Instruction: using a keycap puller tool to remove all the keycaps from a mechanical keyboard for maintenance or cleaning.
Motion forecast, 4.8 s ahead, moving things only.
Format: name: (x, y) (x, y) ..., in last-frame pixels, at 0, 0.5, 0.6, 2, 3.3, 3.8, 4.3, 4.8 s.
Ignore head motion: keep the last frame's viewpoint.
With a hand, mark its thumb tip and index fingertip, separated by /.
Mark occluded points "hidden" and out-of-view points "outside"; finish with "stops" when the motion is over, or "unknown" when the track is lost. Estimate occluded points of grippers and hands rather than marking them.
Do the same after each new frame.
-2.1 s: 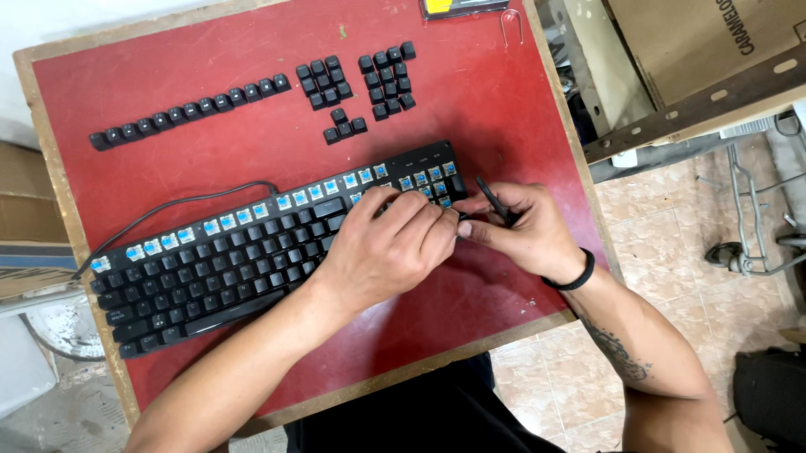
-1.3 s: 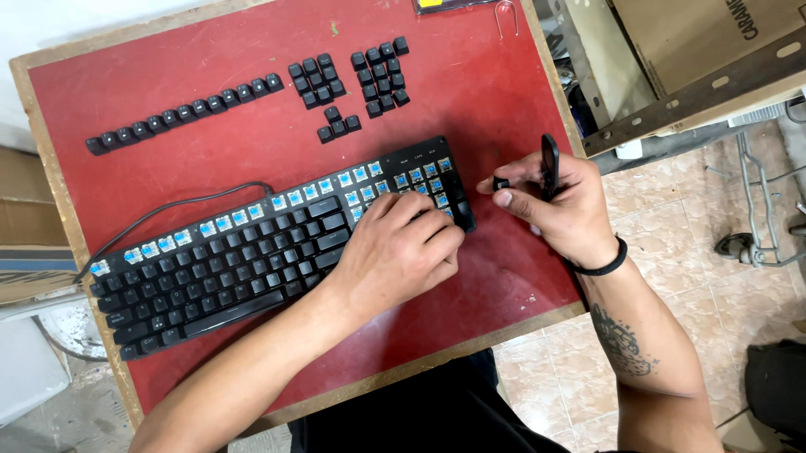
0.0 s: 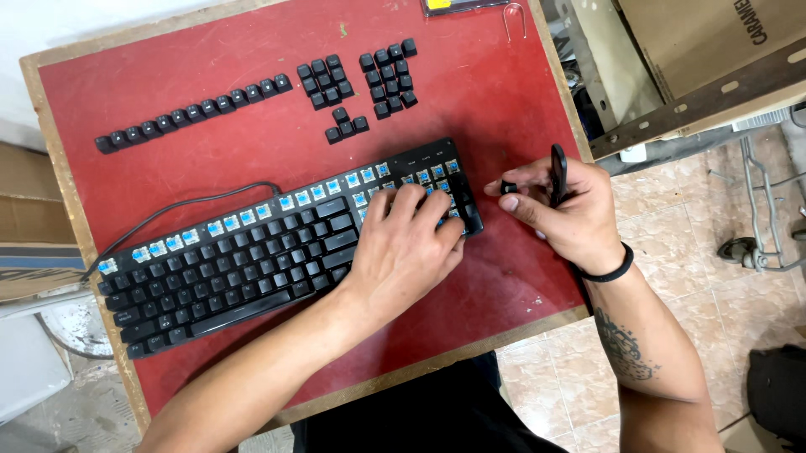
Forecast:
black keycap puller: (558, 176) (558, 181) (558, 182) (455, 100) (469, 72) (482, 221) (461, 242) (461, 243)
small square black keycap: (509, 187) (509, 192) (508, 193) (441, 115) (417, 115) stops
left hand: (455, 228)/(444, 235) (456, 227)/(442, 233) (456, 228)/(443, 236) (360, 251)/(354, 224) (363, 251)/(353, 225) (416, 260)/(409, 237) (432, 239)/(421, 241) (430, 246)/(417, 241)
right hand: (495, 202)/(504, 178) (491, 207)/(501, 183) (489, 208)/(498, 183) (447, 128)/(442, 108) (488, 88)/(462, 87) (461, 239)/(456, 217) (454, 246)/(451, 224) (448, 243)/(451, 229)

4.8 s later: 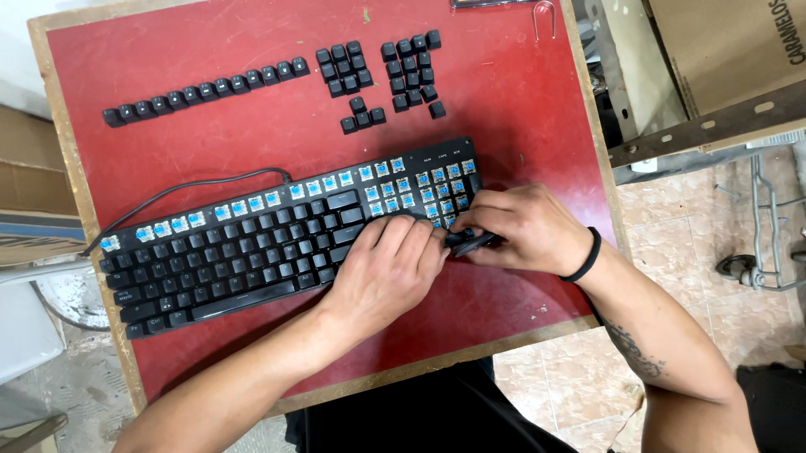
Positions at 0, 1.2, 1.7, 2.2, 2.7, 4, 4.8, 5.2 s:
black keycap puller: (472, 244) (561, 184) (554, 180) (553, 179) (530, 136) (515, 271) (496, 274) (498, 275)
wide black keycap: hidden (400, 146) (418, 125) (418, 115) stops
left hand: (443, 246)/(429, 239) (385, 156)/(384, 141) (404, 136)/(399, 121) (408, 121)/(400, 118) (447, 216)/(437, 208) (471, 210)/(476, 222) (480, 226)/(480, 225) (477, 225)/(484, 224)
right hand: (460, 243)/(463, 229) (506, 181)/(508, 164) (504, 179)/(505, 166) (502, 180)/(504, 165) (538, 157)/(523, 146) (505, 265)/(500, 246) (508, 256)/(503, 248) (507, 256)/(503, 246)

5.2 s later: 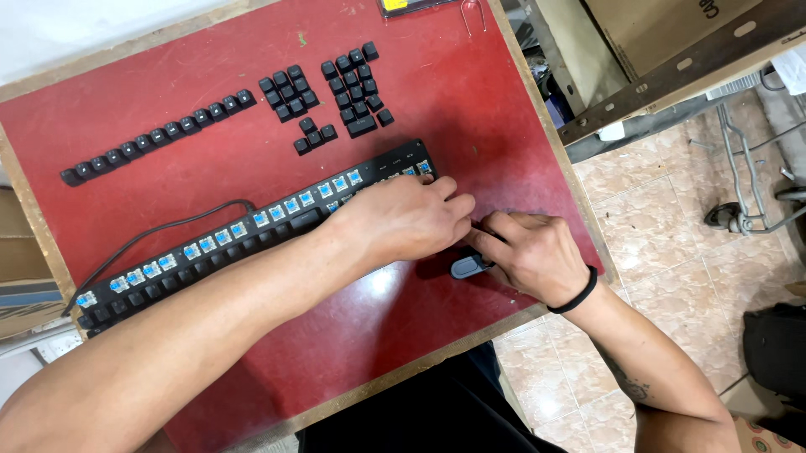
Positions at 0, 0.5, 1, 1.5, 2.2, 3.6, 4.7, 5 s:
black keycap puller: (471, 266) (510, 247) (483, 196) (496, 178) (500, 173) (476, 213) (469, 189) (449, 202)
long black keycap: hidden (461, 207) (425, 209) (436, 199) (449, 198) hidden hidden hidden
left hand: (442, 221)/(449, 218) (462, 218)/(458, 200) (432, 223)/(427, 190) (428, 206)/(430, 195) (417, 209)/(408, 206) (415, 211)/(414, 181) (411, 214)/(413, 182) (427, 222)/(421, 200)
right hand: (476, 246)/(472, 237) (478, 231)/(475, 221) (439, 217)/(446, 182) (445, 214)/(442, 185) (444, 215)/(449, 189) (449, 223)/(455, 216) (454, 215)/(463, 194) (436, 214)/(411, 166)

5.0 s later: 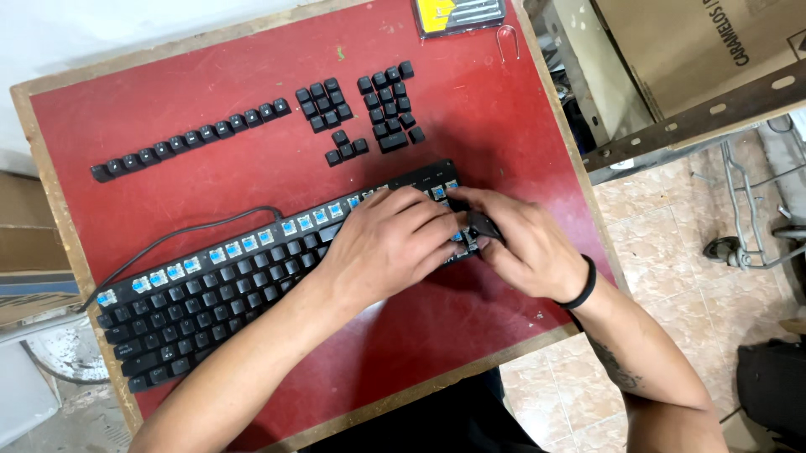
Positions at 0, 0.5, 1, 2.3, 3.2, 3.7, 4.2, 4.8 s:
black keycap puller: (485, 226) (515, 215) (511, 224) (464, 116) (523, 132) (501, 187) (503, 185) (495, 188)
long black keycap: hidden (468, 228) (460, 241) (437, 127) stops
left hand: (461, 244)/(457, 222) (454, 226)/(452, 231) (450, 212)/(458, 225) (383, 282)/(394, 253) (411, 257)/(407, 239) (434, 201)/(460, 205) (440, 203)/(456, 208) (442, 201)/(456, 209)
right hand: (471, 238)/(448, 188) (482, 233)/(471, 206) (459, 246)/(469, 209) (446, 141)/(435, 100) (504, 168)/(497, 141) (482, 214)/(499, 193) (486, 219)/(495, 192) (477, 217)/(492, 192)

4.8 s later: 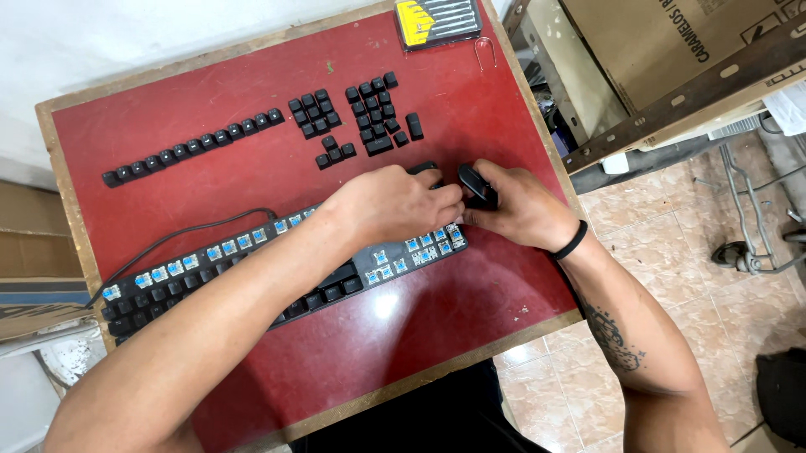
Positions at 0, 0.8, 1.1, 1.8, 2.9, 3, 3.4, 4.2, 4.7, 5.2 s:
black keycap puller: (477, 187) (493, 179) (497, 171) (495, 174) (518, 154) (518, 153) (518, 155) (496, 175) (494, 190) (468, 73)
long black keycap: hidden (449, 196) (455, 181) (462, 185) (478, 167) (479, 166) (479, 167) (455, 193) (450, 202) (439, 91)
left hand: (425, 200)/(440, 208) (447, 182)/(446, 182) (445, 187)/(444, 174) (449, 192)/(440, 192) (440, 204)/(433, 213) (440, 203)/(434, 212) (443, 206)/(434, 217) (456, 216)/(454, 177) (444, 211)/(440, 186) (431, 265)/(423, 227)
right hand: (461, 216)/(475, 192) (456, 207)/(465, 187) (455, 195)/(454, 159) (454, 203)/(456, 172) (466, 183)/(469, 151) (466, 183)/(470, 150) (469, 183)/(471, 149) (450, 207)/(456, 170) (449, 225)/(447, 185) (439, 107)/(437, 75)

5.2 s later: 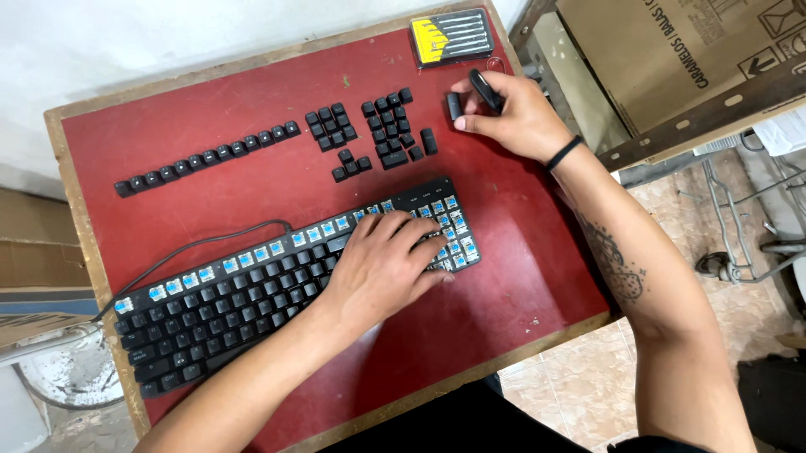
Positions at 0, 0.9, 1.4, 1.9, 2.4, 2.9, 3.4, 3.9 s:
black keycap puller: (485, 92) (452, 87) (444, 86) (458, 109) (449, 105) (472, 129) (463, 171) (447, 200)
black mechanical keyboard: (298, 286) (298, 286) (298, 286) (298, 286) (298, 286) (298, 286) (313, 276) (312, 284)
long black keycap: (453, 107) (426, 113) (420, 115) stops
left hand: (449, 277)/(442, 241) (450, 276)/(442, 244) (452, 275)/(442, 244) (447, 272)/(442, 242) (448, 272)/(442, 243) (420, 266)/(405, 224) (151, 349)/(116, 318) (137, 355)/(117, 317)
right hand: (456, 123)/(454, 92) (438, 109)/(426, 96) (427, 112)/(424, 98) (438, 138)/(430, 111) (432, 130)/(424, 109) (458, 150)/(458, 135) (470, 182)/(454, 163) (454, 209)/(445, 191)

